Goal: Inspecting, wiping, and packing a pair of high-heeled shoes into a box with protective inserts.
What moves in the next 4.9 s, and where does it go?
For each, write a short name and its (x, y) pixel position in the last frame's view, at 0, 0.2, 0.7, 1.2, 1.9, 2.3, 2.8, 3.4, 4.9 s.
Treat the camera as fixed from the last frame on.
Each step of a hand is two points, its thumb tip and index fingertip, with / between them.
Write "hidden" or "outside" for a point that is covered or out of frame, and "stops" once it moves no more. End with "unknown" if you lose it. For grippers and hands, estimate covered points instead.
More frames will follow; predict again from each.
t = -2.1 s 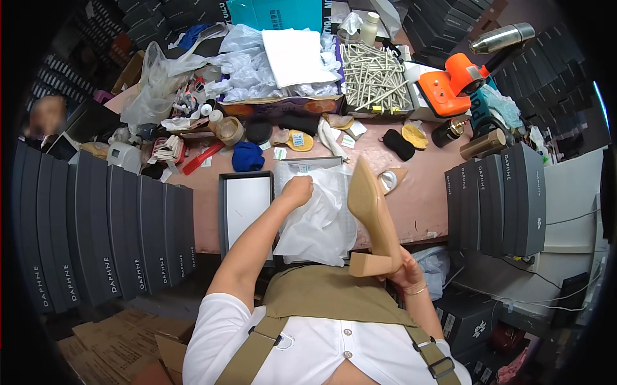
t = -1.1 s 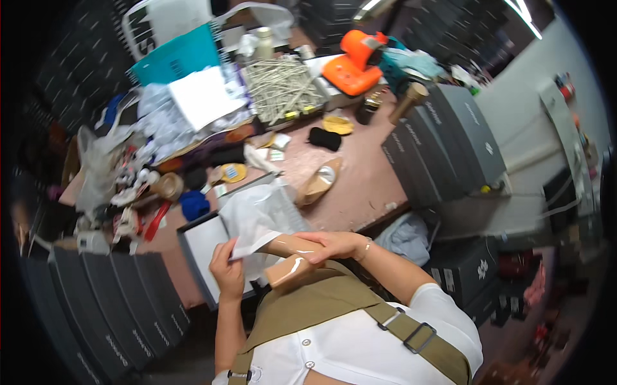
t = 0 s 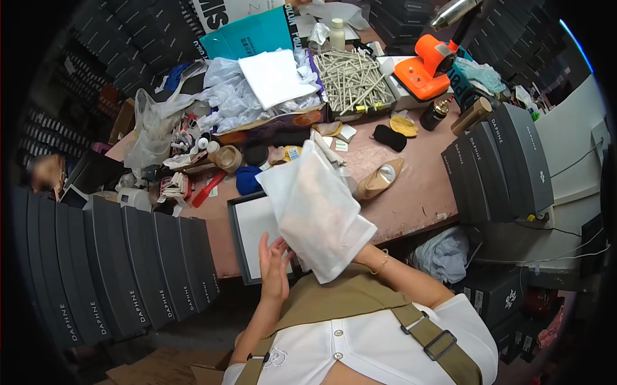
beige patent high-heeled shoe: (379, 180) (379, 180) (379, 180) (379, 180) (383, 212) (366, 222) (390, 226) (389, 213) hidden
white translucent shoe bag: (316, 210) (266, 208) (405, 203) (318, 223) (317, 247) (317, 247) (317, 247) (317, 247) (314, 231)
white translucent shoe bag: hidden (328, 209) (326, 225) (276, 176) (313, 149) (320, 184) (349, 186) (385, 207) (394, 178)
left hand: (295, 258)/(302, 240) (257, 232)/(268, 225) (331, 196)/(326, 186) (265, 202)/(264, 208) (283, 191)/(292, 161) (289, 213)/(281, 198) (348, 221)/(359, 207) (383, 258)/(395, 249) (289, 247)/(294, 251)
right hand: (320, 237)/(314, 217) (301, 271)/(290, 237) (413, 216)/(407, 203) (325, 221)/(335, 195) (467, 227)/(416, 203) (409, 226)/(378, 212) (421, 231)/(397, 209) (404, 226)/(394, 211) (346, 192)/(347, 186)

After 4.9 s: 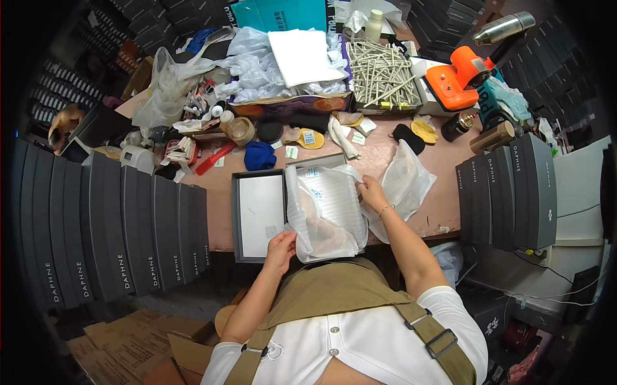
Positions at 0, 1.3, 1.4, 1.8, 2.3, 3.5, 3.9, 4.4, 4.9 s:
white translucent shoe bag: (405, 185) (405, 185) (405, 185) (405, 185) (420, 181) (321, 197) hidden hidden hidden
gray shoebox base: (323, 207) (323, 207) (323, 207) (323, 207) (323, 207) (323, 207) (323, 207) (317, 207) (339, 207)
gray DAPHNE shoebox lid: (259, 216) (259, 216) (259, 216) (259, 216) (259, 216) (257, 215) (251, 202) (316, 202) (338, 200)
white ribbed foam sheet: (337, 197) (366, 197) (358, 194) (357, 191) (359, 192) (364, 185) (319, 198) hidden hidden
left hand: (290, 230)/(293, 234) (334, 219)/(326, 196) (337, 223)/(322, 198) (336, 213)/(329, 189) (357, 171)/(369, 182) (289, 228)/(281, 222) (257, 244)/(262, 237) (295, 229)/(293, 223) (322, 238)/(320, 224)
right hand: (357, 185)/(360, 179) (406, 227)/(417, 216) (408, 230)/(419, 218) (376, 201)/(377, 192) (446, 162)/(442, 156) (380, 227)/(380, 220) (308, 234)/(307, 206) (339, 198)/(344, 191) (365, 225)/(376, 198)

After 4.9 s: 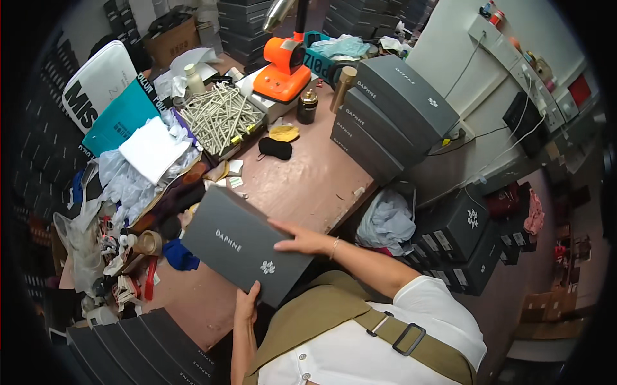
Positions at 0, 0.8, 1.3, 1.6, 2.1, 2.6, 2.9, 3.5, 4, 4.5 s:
gray shoebox base: hidden hidden hidden hidden hidden (247, 267) (250, 271) (250, 270) (229, 274) (229, 274)
gray DAPHNE shoebox lid: hidden hidden hidden hidden hidden (247, 257) (251, 254) (205, 314) (200, 320) (200, 320)
white ribbed foam sheet: hidden hidden hidden hidden hidden hidden hidden (252, 266) (222, 293) (221, 300)
left hand: (259, 283)/(253, 273) (315, 282)/(297, 265) (273, 358)/(251, 354) (273, 366)/(255, 361) outside/(174, 354) (231, 289)/(239, 285) (238, 293)/(246, 287) (192, 334)/(180, 328) (298, 289)/(284, 274) (235, 290)/(226, 279)
right hand: (277, 248)/(271, 220) (426, 33)/(415, 14) unknown

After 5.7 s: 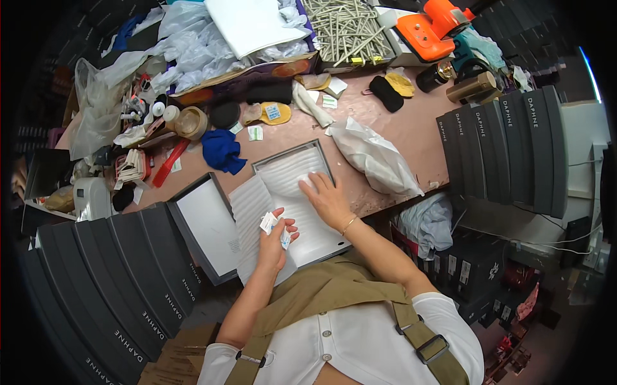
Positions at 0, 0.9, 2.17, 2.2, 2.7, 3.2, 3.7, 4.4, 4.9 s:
white ribbed foam sheet: (284, 202) (333, 180) hidden hidden (259, 230) stops
small white and blue packets: (275, 229) (299, 204) hidden hidden hidden hidden hidden hidden hidden
white translucent shoe bag: hidden (296, 193) (280, 207) (273, 209) (234, 246) (220, 237) (240, 193) (209, 204) (205, 225)
beige patent high-heeled shoe: hidden hidden hidden hidden hidden hidden hidden (267, 207) (241, 257)
left hand: (283, 220)/(283, 211) (283, 215)/(269, 197) (266, 215)/(284, 199) (263, 214)/(280, 197) (219, 263)/(239, 236) (233, 231)/(235, 217) (202, 223)/(207, 213) (212, 228)/(211, 222) (220, 251)/(236, 238)
right hand: (311, 198)/(306, 181) (324, 203)/(328, 176) (298, 185)/(291, 165) (292, 192)/(284, 175) (245, 222)/(247, 221) (276, 263)/(258, 242) (289, 253)/(281, 220) (330, 245)/(311, 220) (262, 264)/(236, 257)

